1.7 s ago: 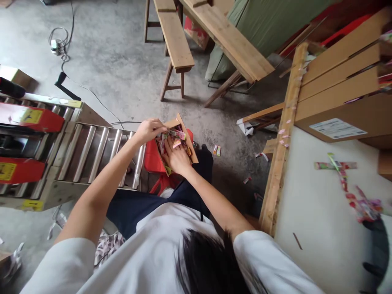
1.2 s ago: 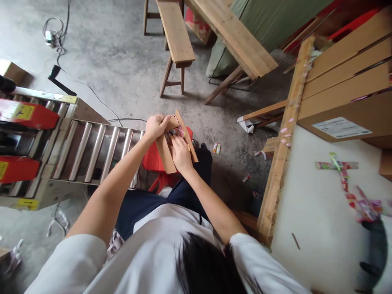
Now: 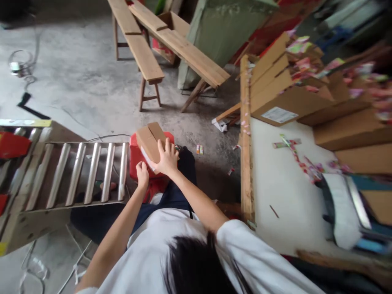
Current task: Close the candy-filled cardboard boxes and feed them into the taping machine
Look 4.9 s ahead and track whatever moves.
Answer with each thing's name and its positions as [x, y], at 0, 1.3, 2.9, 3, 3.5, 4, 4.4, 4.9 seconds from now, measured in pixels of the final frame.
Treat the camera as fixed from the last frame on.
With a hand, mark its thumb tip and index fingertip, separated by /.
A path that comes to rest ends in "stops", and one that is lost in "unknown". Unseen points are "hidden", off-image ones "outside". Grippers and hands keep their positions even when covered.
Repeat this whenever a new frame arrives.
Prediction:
candy-filled cardboard box: [153, 145] outside hidden hidden hidden hidden hidden hidden
candy-filled cardboard box: hidden hidden [318, 183] [318, 183] [317, 186] [176, 138] [160, 138] [161, 140]
right hand: [151, 161]/[160, 139] outside [191, 144]/[196, 132] [233, 147]/[243, 137] [327, 199]/[339, 203] [189, 160]/[187, 166] [157, 155]/[157, 138] [162, 141]/[156, 134]

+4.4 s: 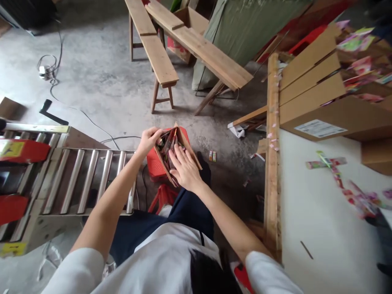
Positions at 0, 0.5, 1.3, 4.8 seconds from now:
candy-filled cardboard box: [328, 110] [328, 110] [328, 110] [177, 145]
left hand: [163, 128]/[165, 133] [170, 130]/[167, 136] [164, 129]/[164, 143] [161, 143]/[167, 149]
right hand: [170, 170]/[171, 151] [176, 154]/[170, 145] [169, 162]/[161, 154] [200, 172]/[201, 173]

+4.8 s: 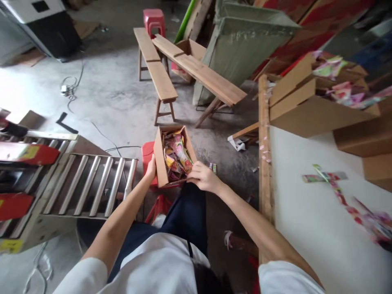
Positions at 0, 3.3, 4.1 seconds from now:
left hand: [157, 153]/[163, 158] [142, 229]/[150, 212] unknown

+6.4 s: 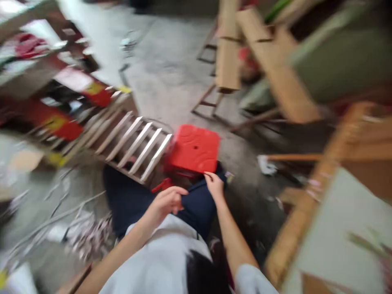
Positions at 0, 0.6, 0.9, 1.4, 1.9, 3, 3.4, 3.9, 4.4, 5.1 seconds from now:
candy-filled cardboard box: hidden outside outside outside [217, 148] [208, 150] [211, 150] [208, 149] [139, 134] hidden
left hand: [181, 193]/[189, 193] [213, 157]/[205, 159] [254, 152]/[241, 154] [308, 156]/[318, 180] unknown
right hand: [206, 168]/[207, 167] outside outside outside [223, 174]/[223, 179] [200, 144]/[196, 135] [226, 144]/[229, 136] [213, 164]/[228, 151] [146, 155]/[143, 129] [198, 170]/[191, 167]

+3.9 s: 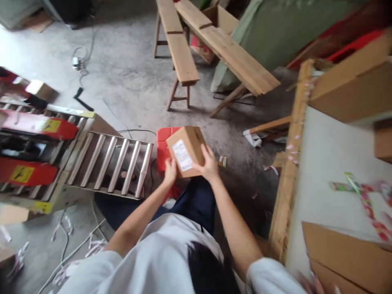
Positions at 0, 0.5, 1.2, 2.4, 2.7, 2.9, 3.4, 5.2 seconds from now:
candy-filled cardboard box: [187, 150] [112, 162] hidden hidden hidden hidden hidden hidden
candy-filled cardboard box: hidden hidden outside [346, 285] [196, 157] [187, 149] [189, 149] [12, 155]
right hand: [194, 164]/[204, 147] [126, 179]/[114, 156] [177, 178]/[170, 177] outside [203, 179]/[196, 180] [191, 173]/[187, 164] [180, 152]/[180, 141] [68, 169]/[62, 159]

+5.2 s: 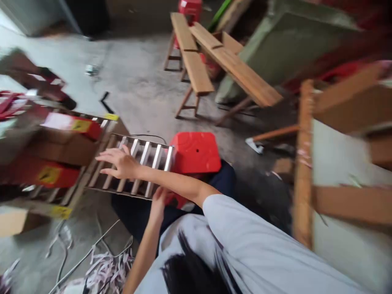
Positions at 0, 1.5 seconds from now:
candy-filled cardboard box: [354, 206] [213, 154]
right hand: [109, 167]/[104, 156] [241, 179]/[240, 183]

